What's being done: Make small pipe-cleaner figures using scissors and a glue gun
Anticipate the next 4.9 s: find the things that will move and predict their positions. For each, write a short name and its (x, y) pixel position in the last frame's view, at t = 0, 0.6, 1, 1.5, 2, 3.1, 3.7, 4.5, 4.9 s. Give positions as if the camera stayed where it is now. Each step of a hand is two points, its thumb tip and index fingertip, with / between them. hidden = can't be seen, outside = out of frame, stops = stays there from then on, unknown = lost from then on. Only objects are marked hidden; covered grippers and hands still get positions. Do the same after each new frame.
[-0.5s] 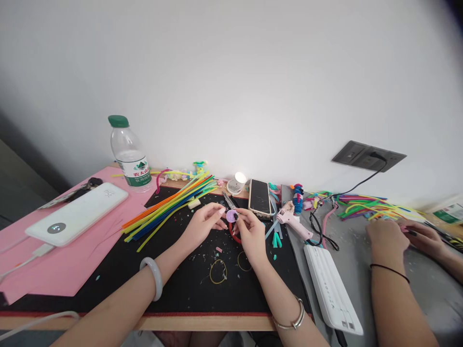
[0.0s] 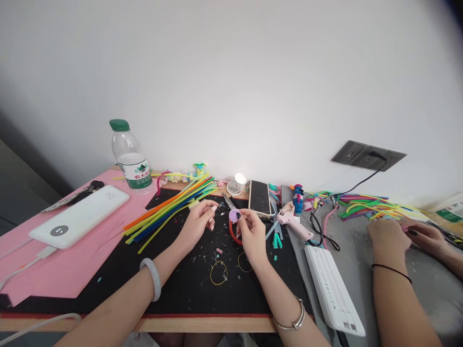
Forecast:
purple pipe-cleaner disc: (234, 216) (235, 212) (228, 217) (228, 220) (242, 210) (249, 207) (246, 209) (228, 218) (228, 218)
pale yellow pipe-cleaner roll: (193, 203) (193, 203) (193, 203) (193, 203) (193, 203) (193, 203) (197, 205) (223, 222) (223, 222)
left hand: (217, 207)/(218, 207) (217, 206)/(217, 205) (227, 217)/(225, 214) (227, 223)/(224, 218) (201, 198)/(200, 197) (179, 193)/(178, 188) (197, 207)/(202, 201) (228, 227)/(224, 215) (228, 227)/(224, 214)
right hand: (240, 214)/(237, 215) (241, 216)/(238, 213) (237, 221)/(232, 215) (231, 220)/(230, 222) (245, 214)/(244, 210) (252, 212)/(258, 209) (250, 211)/(255, 210) (233, 219)/(231, 218) (233, 221)/(231, 218)

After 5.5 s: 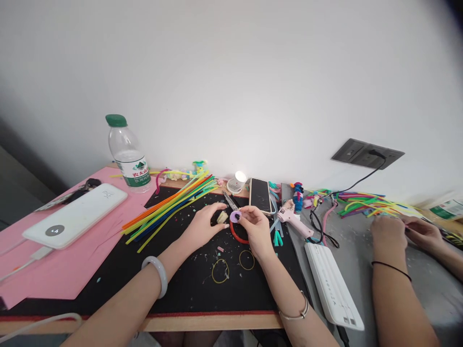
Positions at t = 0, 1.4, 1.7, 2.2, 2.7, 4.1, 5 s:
purple pipe-cleaner disc: (234, 217) (212, 200) (211, 199) (214, 201) (213, 202) (212, 205) (209, 200)
red and yellow scissors: (235, 209) (243, 214) (239, 217) (234, 222) (235, 224) (239, 226) (236, 224)
left hand: (228, 224)/(228, 208) (215, 200)/(211, 198) (213, 199)/(208, 196) (216, 202)/(211, 198) (216, 202)/(209, 198) (214, 205)/(207, 195) (213, 202)/(204, 197)
right hand: (237, 216)/(241, 212) (238, 220)/(250, 225) (233, 225)/(245, 226) (231, 229)/(244, 230) (230, 231)/(244, 234) stops

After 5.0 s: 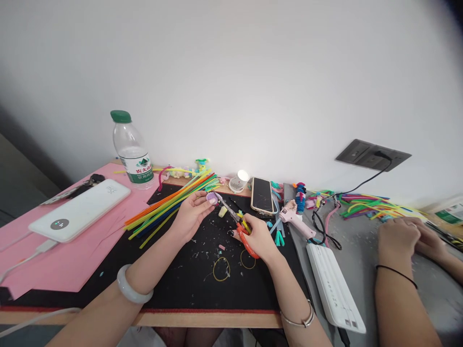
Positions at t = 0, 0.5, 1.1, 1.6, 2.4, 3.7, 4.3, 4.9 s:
purple pipe-cleaner disc: (212, 198) (210, 197) (214, 202) (214, 202) (214, 204) (212, 203) (213, 207) (217, 208)
left hand: (215, 200)/(207, 195) (211, 198)/(202, 191) (217, 203)/(208, 195) (217, 205)/(209, 196) (217, 204)/(209, 196) (217, 203)/(206, 195) (216, 209)/(207, 198) (218, 210)/(210, 200)

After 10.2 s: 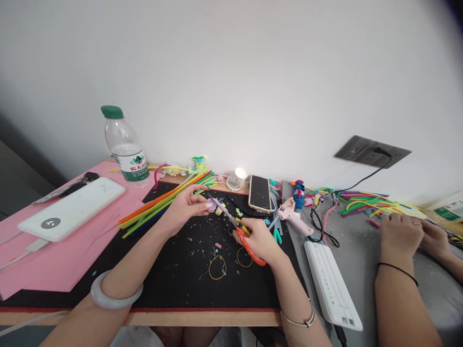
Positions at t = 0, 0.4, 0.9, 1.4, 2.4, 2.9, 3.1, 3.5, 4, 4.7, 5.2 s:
purple pipe-cleaner disc: (211, 205) (210, 205) (209, 215) (206, 215) (210, 205) (232, 205) (232, 203) (230, 204) (223, 209) stops
red and yellow scissors: (238, 227) (237, 226) (237, 231) (236, 232) (238, 209) (232, 207) stops
left hand: (212, 204)/(208, 190) (213, 205)/(207, 190) (212, 213)/(210, 197) (208, 214)/(208, 196) (212, 204)/(208, 202) (219, 210)/(216, 204) (222, 211)/(220, 203) (221, 214)/(224, 208) (224, 218)/(224, 219) (221, 212)/(211, 220) (223, 214)/(211, 221)
right hand: (236, 233)/(249, 237) (234, 238)/(245, 235) (233, 241)/(249, 243) (232, 243)/(243, 240) (244, 215)/(245, 213) (235, 203)/(232, 202) (237, 202)/(236, 201) (234, 205)/(235, 201) (228, 210)/(225, 207) (227, 210)/(219, 204) (231, 208)/(223, 206)

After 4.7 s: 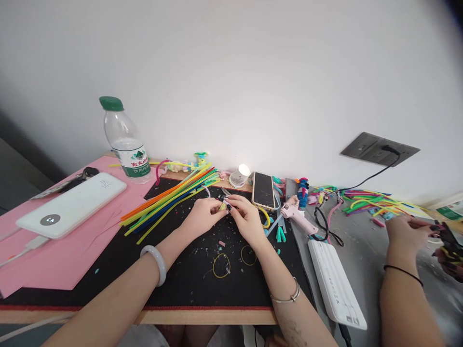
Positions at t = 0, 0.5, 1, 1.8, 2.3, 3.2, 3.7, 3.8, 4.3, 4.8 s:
pale yellow pipe-cleaner roll: (223, 206) (225, 209) (216, 196) (217, 195) (220, 200) (222, 203) (222, 201) (221, 201) (219, 199) (217, 197)
pink glue gun: (294, 212) (294, 212) (294, 212) (297, 204) (272, 203) (259, 205) (259, 205) (259, 205) (292, 194) (293, 207)
left hand: (226, 210)/(215, 218) (227, 212)/(215, 219) (220, 197)/(211, 206) (220, 198)/(218, 201) (219, 203)/(216, 208) (223, 206)/(216, 212) (222, 206)/(217, 211) (222, 205)/(217, 210) (221, 202)/(219, 206) (218, 201)/(222, 200)
right hand: (232, 208)/(223, 202) (235, 206)/(227, 203) (259, 200)/(256, 193) (297, 215)/(303, 208) (263, 209)/(260, 208) (251, 213)/(252, 220) (251, 215)/(253, 221) (251, 214)/(254, 221) (286, 202)/(288, 196) (296, 215)/(304, 207)

